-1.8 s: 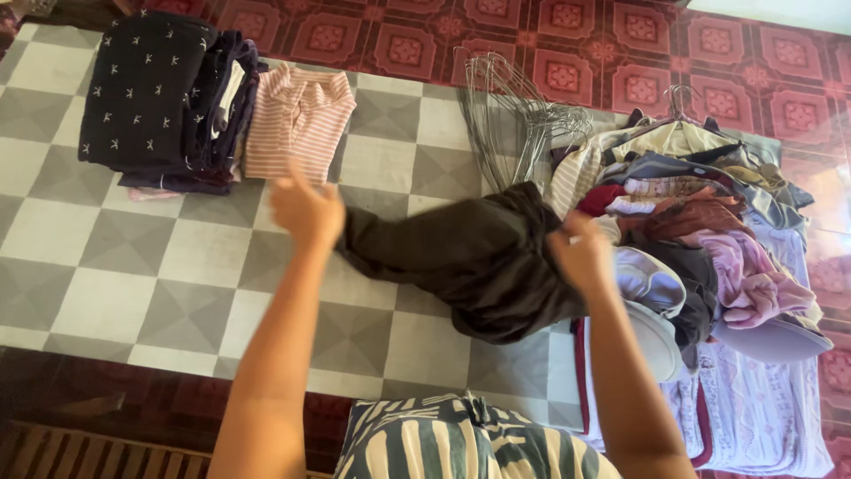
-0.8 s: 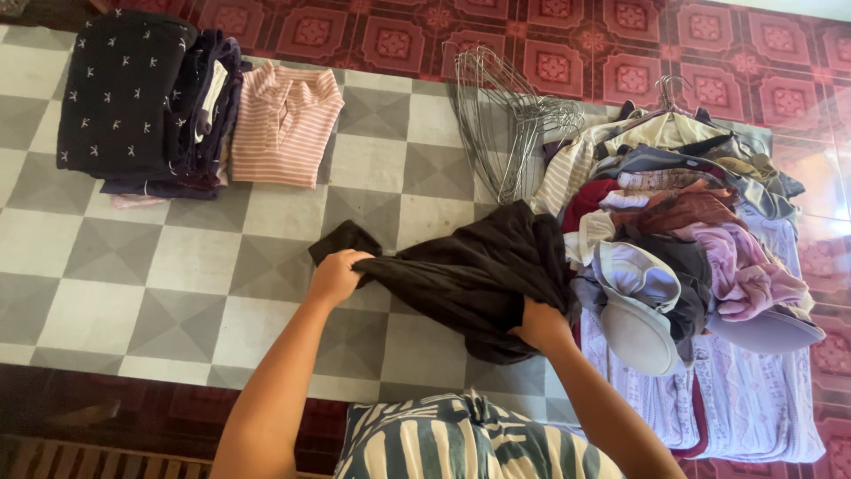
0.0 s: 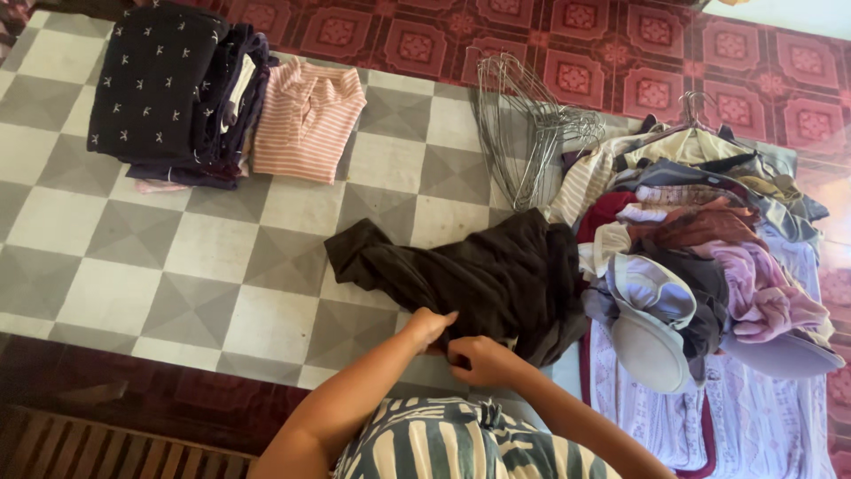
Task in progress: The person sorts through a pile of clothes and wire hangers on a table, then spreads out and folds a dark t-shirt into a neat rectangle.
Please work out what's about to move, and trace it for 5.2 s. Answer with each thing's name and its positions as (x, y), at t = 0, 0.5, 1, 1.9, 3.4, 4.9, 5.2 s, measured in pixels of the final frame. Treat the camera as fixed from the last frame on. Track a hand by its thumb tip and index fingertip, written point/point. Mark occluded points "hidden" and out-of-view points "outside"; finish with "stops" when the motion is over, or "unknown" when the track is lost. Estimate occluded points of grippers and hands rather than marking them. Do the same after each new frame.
left hand: (451, 305)/(441, 319) (412, 285)/(419, 287) (466, 298)/(454, 279) (457, 274)/(480, 289) (396, 249)/(440, 248) (434, 246)/(448, 242) (471, 273)/(466, 266)
right hand: (456, 360)/(458, 352) (486, 307)/(494, 304) (506, 269)/(493, 257) (466, 287)/(452, 286) (452, 302)/(452, 303) (496, 274)/(495, 262) (502, 262)/(499, 267)

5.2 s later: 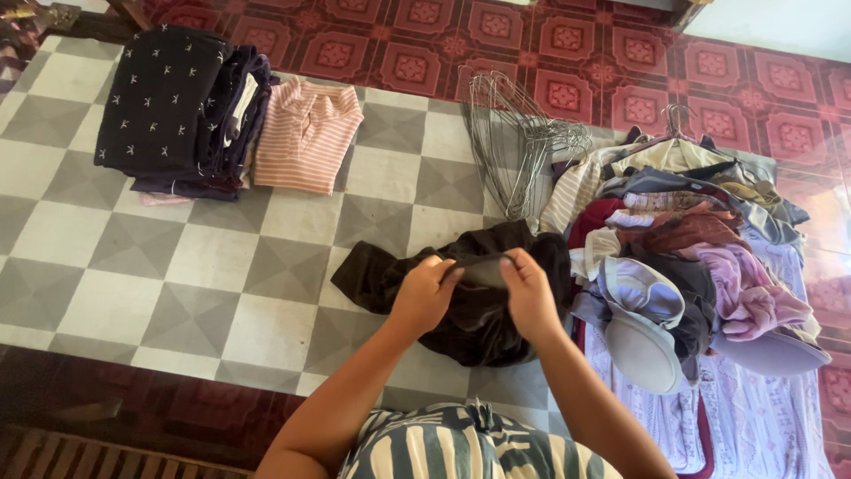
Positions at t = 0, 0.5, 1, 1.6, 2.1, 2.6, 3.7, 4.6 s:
dark t-shirt with white logo: (473, 295) (471, 293) (437, 290) (424, 315) (433, 319) (425, 295) (424, 289) (402, 324)
left hand: (465, 275)/(460, 269) (401, 253)/(414, 246) (263, 249)/(271, 235) (283, 272)/(278, 266) (280, 305)/(290, 296) (256, 261)/(248, 264) (291, 304)/(282, 290) (215, 242)/(229, 211)
right hand: (494, 264)/(492, 269) (502, 290)/(511, 264) (517, 333)/(519, 295) (521, 348)/(539, 345) (573, 329)/(569, 327) (632, 247)/(619, 238) (547, 266)/(542, 264) (755, 227)/(757, 210)

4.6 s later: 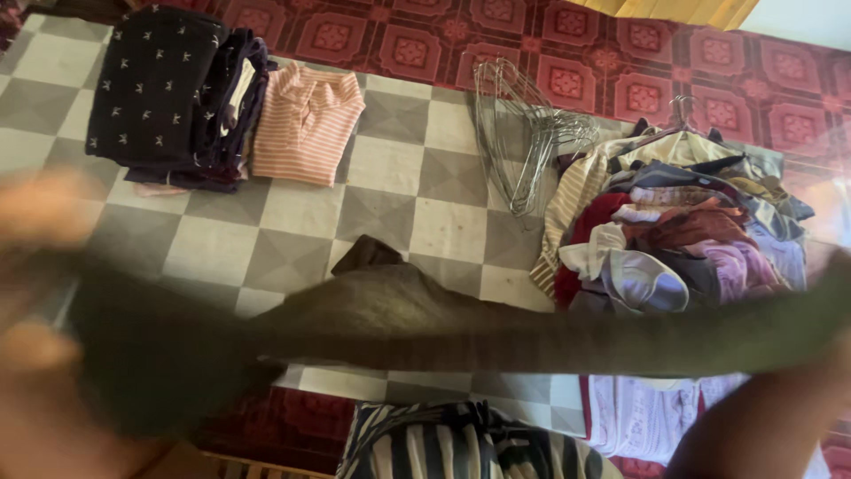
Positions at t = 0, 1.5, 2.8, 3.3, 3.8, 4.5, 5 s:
dark t-shirt with white logo: (406, 326) (426, 256) (420, 225) (409, 244) (401, 258) (403, 267) (405, 264)
left hand: (212, 243)/(226, 210) (276, 328)/(288, 310) (274, 265)/(267, 268) (237, 303)/(230, 298) (222, 312)/(215, 305) (240, 313)/(225, 310) (235, 282)/(224, 270)
right hand: (763, 228)/(764, 210) (605, 339)/(606, 332) (600, 285)/(607, 290) (601, 280)/(603, 283) (590, 319)/(598, 325) (583, 335)/(598, 341) (582, 327)/(590, 332)

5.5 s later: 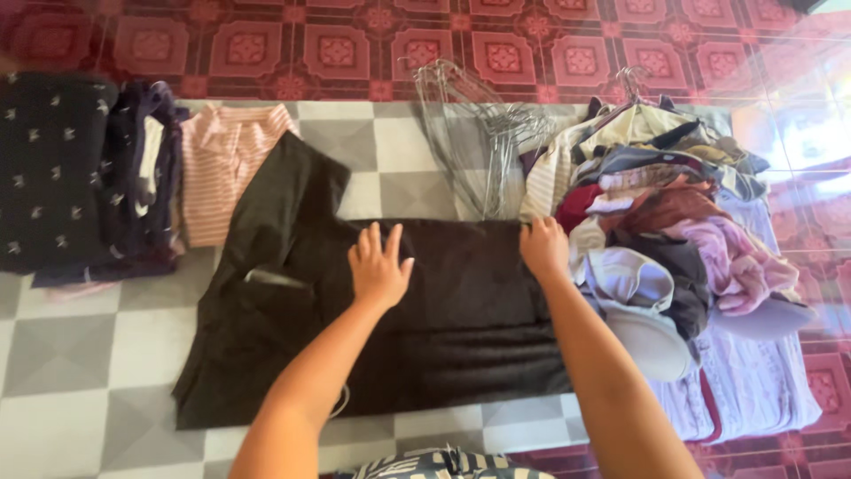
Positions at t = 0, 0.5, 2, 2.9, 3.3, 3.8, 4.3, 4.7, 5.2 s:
dark t-shirt with white logo: (379, 319) (399, 310) (396, 294) (390, 300) (381, 312) (377, 311) (379, 318) (366, 318) (375, 329)
left hand: (410, 261)/(395, 224) (425, 236)/(405, 207) (469, 338)/(469, 300) (250, 357)/(207, 346) (206, 366)/(178, 368) (364, 366)/(351, 336) (291, 352)/(263, 323) (267, 352)/(232, 333) (244, 342)/(223, 326)
right hand: (525, 229)/(531, 224) (567, 214)/(575, 217) (496, 339)/(491, 316) (567, 333)/(593, 340) (576, 353)/(591, 354) (429, 376)/(432, 341) (516, 343)/(532, 316) (324, 336)/(317, 308) (344, 312)/(348, 303)

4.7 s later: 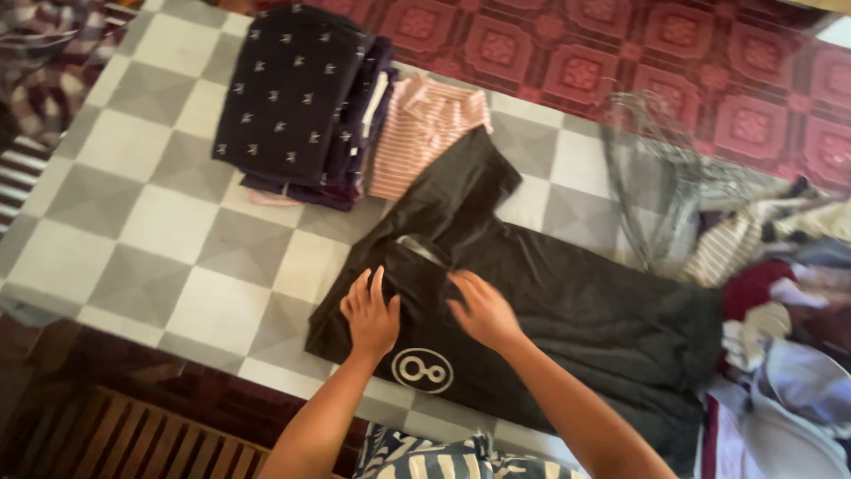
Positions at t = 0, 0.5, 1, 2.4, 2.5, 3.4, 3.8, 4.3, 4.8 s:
dark t-shirt with white logo: (499, 299) (498, 313) (497, 300) (501, 300) (496, 304) (507, 306) (518, 299) (513, 312) (512, 342)
left hand: (397, 297)/(376, 270) (380, 281)/(369, 261) (392, 264)/(380, 248) (341, 289)/(331, 290) (357, 292)/(341, 279) (435, 210)/(422, 183) (475, 141)/(464, 111) (462, 126)/(458, 124) (359, 315)/(358, 307)
right hand: (456, 302)/(459, 275) (468, 286)/(474, 279) (398, 250)/(411, 241) (392, 368)/(382, 338) (398, 357)/(391, 332) (602, 307)/(619, 278) (670, 285)/(695, 260) (697, 315)/(710, 302) (682, 399)/(692, 380)

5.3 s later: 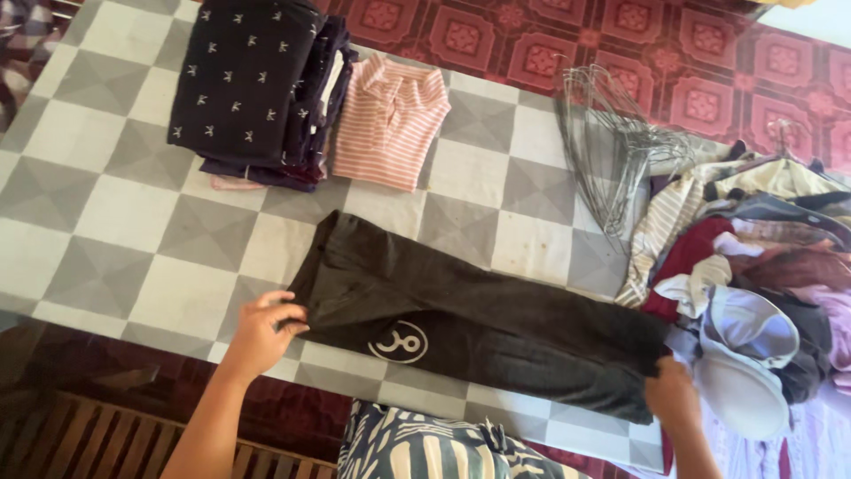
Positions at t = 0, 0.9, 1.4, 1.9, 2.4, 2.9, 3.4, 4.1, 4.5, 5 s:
dark t-shirt with white logo: (472, 323) (468, 316) (466, 306) stops
left hand: (305, 326)/(303, 318) (356, 223)/(347, 200) (316, 222)/(309, 218) (455, 299)/(455, 274) (435, 291)/(433, 285) (439, 295)/(441, 280) (440, 291)/(438, 292) (434, 248)/(435, 223) (404, 234)/(396, 228) (491, 300)/(491, 265)
right hand: (652, 372)/(664, 359) (622, 317)/(626, 301) (643, 301)/(657, 303) (565, 341)/(565, 321) (627, 358)/(625, 349) (615, 365)/(618, 355) (618, 353)/(618, 349) (613, 305)/(621, 296) (626, 299)/(637, 299) (508, 309)/(517, 281)

